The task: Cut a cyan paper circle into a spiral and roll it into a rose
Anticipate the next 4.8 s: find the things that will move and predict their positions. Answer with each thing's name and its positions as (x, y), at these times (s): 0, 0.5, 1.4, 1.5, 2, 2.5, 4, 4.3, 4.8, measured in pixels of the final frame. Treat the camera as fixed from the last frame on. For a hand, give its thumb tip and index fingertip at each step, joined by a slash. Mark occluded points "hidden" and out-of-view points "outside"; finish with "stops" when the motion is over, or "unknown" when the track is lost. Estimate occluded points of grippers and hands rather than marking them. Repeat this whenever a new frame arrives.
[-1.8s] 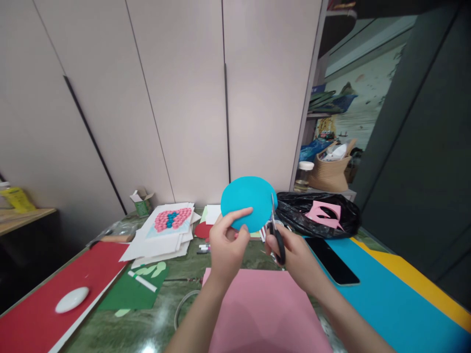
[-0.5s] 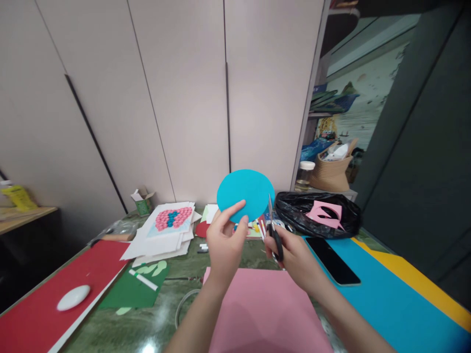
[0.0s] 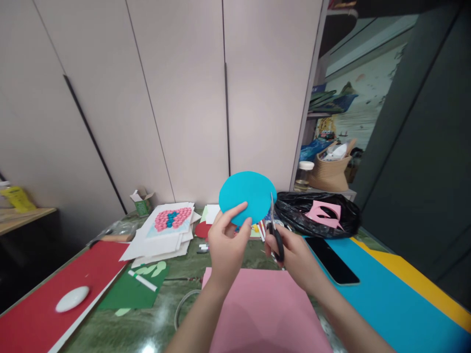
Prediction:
left hand: (249, 217)/(246, 204) (253, 220)/(251, 208) (250, 219)/(250, 208) (249, 218)/(249, 209) (245, 215)/(244, 203) (247, 216)/(241, 201) (242, 214)/(245, 207) (238, 212)/(240, 203) (245, 215)/(239, 201)

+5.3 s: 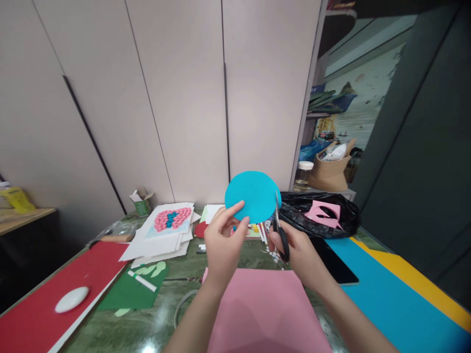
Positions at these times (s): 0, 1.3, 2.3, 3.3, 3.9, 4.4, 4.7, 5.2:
left hand: (248, 218)/(244, 202) (241, 214)/(239, 201) (247, 218)/(244, 202) (239, 213)/(242, 203) (243, 216)/(236, 199) (246, 218)/(241, 201) (245, 216)/(246, 206) (242, 215)/(244, 203)

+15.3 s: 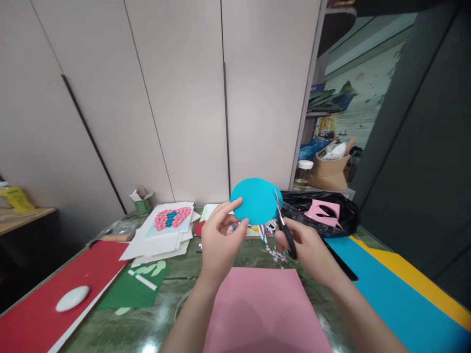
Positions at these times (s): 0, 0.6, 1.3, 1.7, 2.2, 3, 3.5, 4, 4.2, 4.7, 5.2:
left hand: (245, 219)/(241, 201) (245, 218)/(243, 203) (240, 214)/(241, 206) (237, 214)/(238, 205) (236, 217)/(243, 208) (243, 217)/(243, 202) stops
right hand: (270, 233)/(283, 244) (272, 232)/(287, 245) (274, 233)/(290, 245) (276, 236)/(293, 247) (280, 240)/(296, 247) (282, 237)/(290, 247) (280, 235)/(292, 248) stops

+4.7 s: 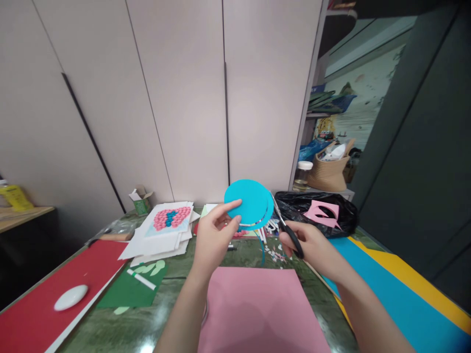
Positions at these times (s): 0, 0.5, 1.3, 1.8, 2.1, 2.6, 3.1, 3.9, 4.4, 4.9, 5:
cyan paper circle: (249, 204) (251, 205) (248, 204) (247, 203) (247, 203) (246, 202) (244, 202) (248, 202) (235, 196) stops
black-handled scissors: (285, 227) (286, 227) (285, 227) (284, 227) (284, 226) (289, 210) (300, 206) (314, 206) (295, 229) (270, 228) (269, 226)
left hand: (240, 217)/(239, 202) (240, 218)/(241, 203) (237, 214)/(240, 203) (237, 214)/(239, 201) (236, 215)/(238, 202) (235, 213)/(236, 200) (233, 214)/(235, 200) (239, 213)/(239, 201) (232, 208)/(226, 197) stops
right hand: (275, 234)/(290, 248) (277, 234)/(290, 249) (277, 237)/(293, 252) (277, 236)/(293, 251) (276, 235)/(293, 250) (291, 208)/(289, 224) (300, 201)/(296, 212) (319, 198)/(312, 202) (289, 234)/(280, 241) (271, 233)/(265, 245) (270, 231)/(267, 245)

